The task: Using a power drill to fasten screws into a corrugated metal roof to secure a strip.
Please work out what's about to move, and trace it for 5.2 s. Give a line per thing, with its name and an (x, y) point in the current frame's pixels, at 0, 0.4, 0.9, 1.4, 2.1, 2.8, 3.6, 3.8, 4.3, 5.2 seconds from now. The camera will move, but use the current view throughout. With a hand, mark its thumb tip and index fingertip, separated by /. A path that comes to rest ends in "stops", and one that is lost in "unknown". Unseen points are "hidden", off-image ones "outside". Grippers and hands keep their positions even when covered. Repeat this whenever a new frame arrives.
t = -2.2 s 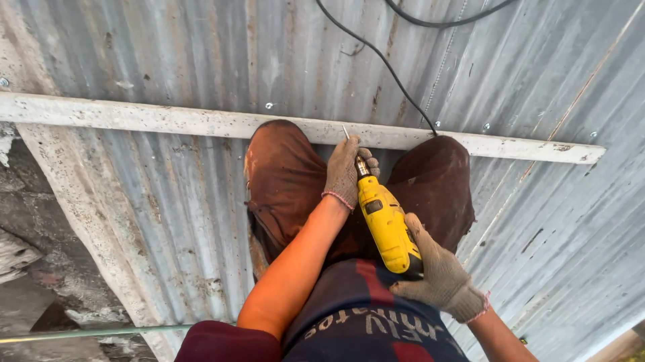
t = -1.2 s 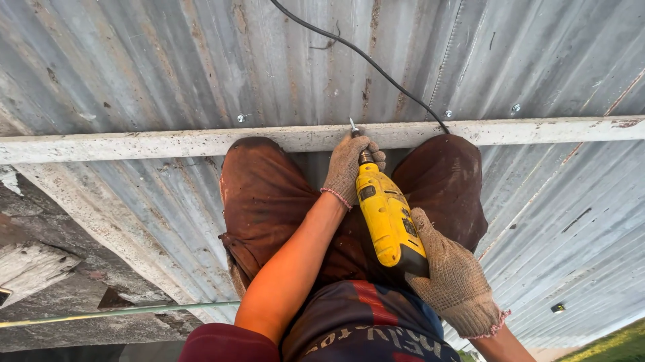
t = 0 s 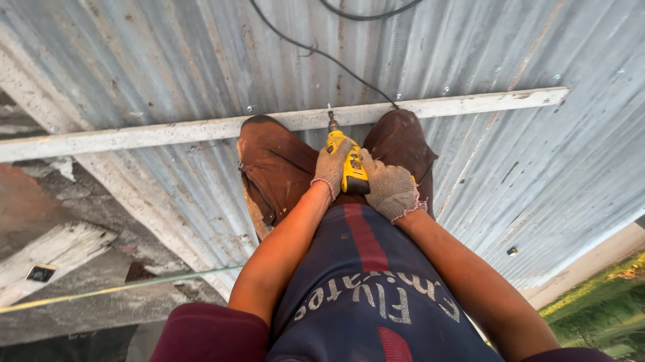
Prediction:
right hand: (366, 192)/(365, 154) (372, 188)/(368, 150) (373, 189)/(369, 150) (374, 184)/(367, 146) (373, 179)/(365, 145) (373, 184)/(370, 150) (371, 181)/(369, 150) (374, 180)/(372, 151) (371, 177)/(368, 145) (374, 175)/(370, 145)

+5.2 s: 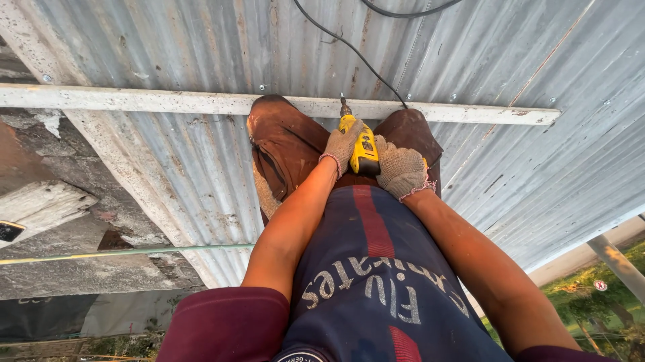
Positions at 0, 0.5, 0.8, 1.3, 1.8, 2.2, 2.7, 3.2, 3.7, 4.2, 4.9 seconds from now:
yellow corded power drill: (361, 146) (360, 146) (361, 147) (360, 147) (359, 147) (359, 146) (357, 144) (358, 139) (357, 137) (358, 136) (348, 127)
left hand: (374, 120)/(357, 135) (373, 119)/(358, 134) (371, 121)/(357, 135) (371, 119)/(358, 134) (368, 120)/(357, 135) (371, 119)/(357, 134) (365, 116)/(357, 130) (367, 111)/(356, 124) (366, 111)/(355, 124) (365, 110)/(354, 123) (317, 79)/(299, 78)
right hand: (380, 168)/(379, 138) (380, 170)/(377, 138) (378, 171)/(378, 141) (382, 169)/(378, 143) (378, 173)/(378, 142) (377, 176)/(377, 141) (379, 162)/(377, 140) (380, 160)/(376, 130) (375, 165)/(376, 131) (377, 162)/(374, 130) (363, 159)/(368, 126)

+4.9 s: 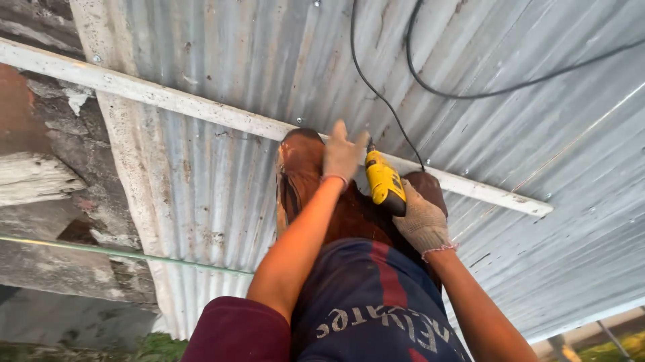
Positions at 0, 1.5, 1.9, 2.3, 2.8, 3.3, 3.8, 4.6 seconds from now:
yellow corded power drill: (384, 181) (308, 109) (290, 97) (272, 96) (262, 100) (170, 45) (152, 27) (195, 25)
left hand: (366, 132)/(346, 126) (76, 73)/(64, 79) (61, 65)/(51, 74) (55, 63)/(52, 73) (47, 66)/(51, 76) (40, 68)/(51, 76) (37, 68)/(45, 76) (40, 65)/(44, 77)
right hand: (393, 214)/(402, 185) (308, 138)/(327, 122) (295, 127)/(306, 121) (277, 123)/(287, 117) (259, 125)/(273, 117) (157, 68)/(182, 36) (138, 47)/(170, 35) (197, 41)/(211, 21)

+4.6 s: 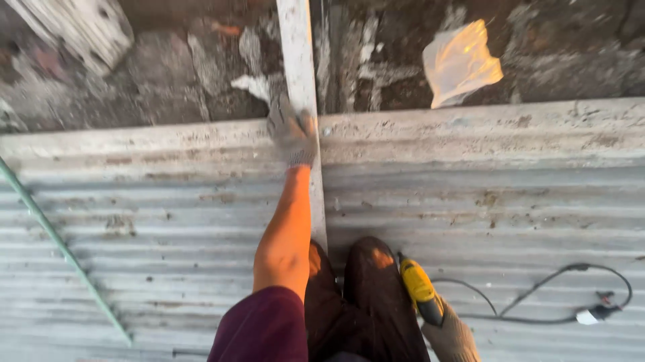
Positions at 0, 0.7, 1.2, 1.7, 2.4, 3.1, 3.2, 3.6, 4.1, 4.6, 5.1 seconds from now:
yellow corded power drill: (420, 289) (431, 293) (431, 301) (425, 299) (419, 297) (382, 318) (381, 318) (365, 308) (359, 296) stops
silver roofing screw: hidden hidden hidden hidden (298, 207) (338, 242) (338, 244) (336, 232) (334, 222) stops
left hand: (304, 110)/(283, 95) (332, 46)/(319, 57) (326, 46)/(338, 34) (338, 98)/(328, 85) (303, 211)/(303, 210) (334, 233)/(342, 238) (336, 236)/(341, 241) (336, 229)/(342, 236) (335, 226)/(340, 229) (339, 226)/(343, 230) (337, 223)/(345, 227)
right hand: (430, 330)/(426, 297) (444, 336)/(440, 302) (443, 339)/(437, 305) (435, 340)/(435, 307) (423, 339)/(427, 317) outside/(405, 327) outside/(404, 328) (374, 359)/(390, 315) (364, 345)/(380, 300) (365, 343)/(388, 303) (364, 340)/(384, 300)

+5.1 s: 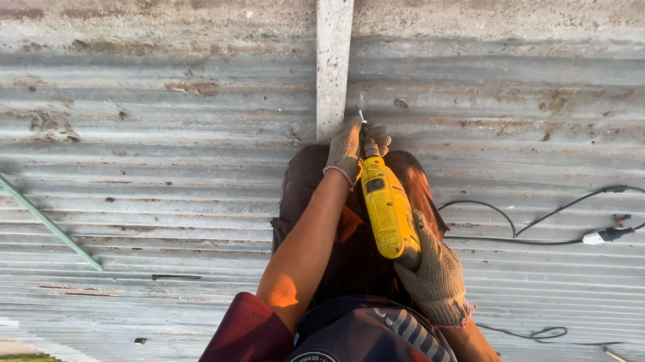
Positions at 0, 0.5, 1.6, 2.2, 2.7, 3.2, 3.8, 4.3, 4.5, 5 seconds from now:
yellow corded power drill: (389, 208) (401, 196) (422, 186) (416, 183) (404, 198) (395, 225) (407, 210) (420, 199) (414, 202) (411, 200)
silver roofing screw: (362, 117) (362, 111) (366, 105) (366, 105) (360, 124) (356, 141) (359, 139) stops
left hand: (362, 119)/(372, 125) (348, 71)/(321, 47) unknown
right hand: (395, 260)/(421, 215) (412, 247)/(432, 195) (431, 232)/(447, 182) (429, 241)/(444, 182) (419, 251)/(430, 185) (409, 270)/(423, 220) (426, 257)/(435, 200) (441, 243)/(448, 190) (434, 250)/(444, 195) (440, 253)/(440, 197)

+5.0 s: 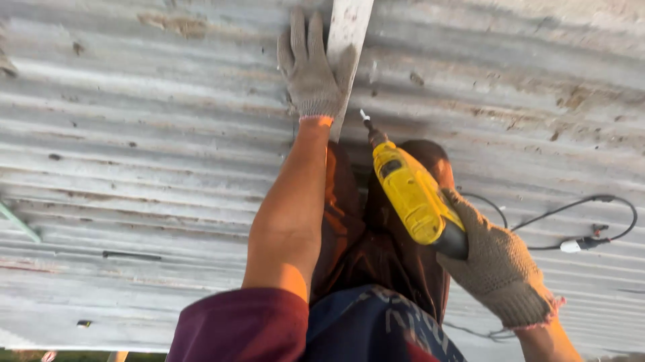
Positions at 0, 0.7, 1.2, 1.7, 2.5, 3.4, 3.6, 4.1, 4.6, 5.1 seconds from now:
yellow corded power drill: (414, 195) (402, 211) (398, 195) (404, 191) (394, 196) (426, 185) (405, 189) (403, 172) stops
silver roofing screw: (364, 115) (368, 112) (370, 82) (371, 82) (369, 83) (429, 96) (403, 101) (398, 71) (401, 66) (400, 63)
left hand: (348, 48)/(314, 18) (368, 116)/(377, 110) (371, 95)/(372, 87) (371, 97)/(371, 82) (378, 87)/(369, 76) (461, 160)/(419, 161) (411, 131)/(394, 135) (423, 140)/(391, 144) (450, 133)/(395, 141) (467, 132)/(393, 141)
right hand: (442, 256)/(448, 194) (420, 264)/(438, 205) (410, 251)/(435, 195) (420, 248)/(434, 192) (407, 263)/(434, 197) (455, 242)/(466, 188) (444, 255)/(458, 183) (425, 245)/(446, 172) (421, 242)/(441, 168) (419, 246)/(440, 170)

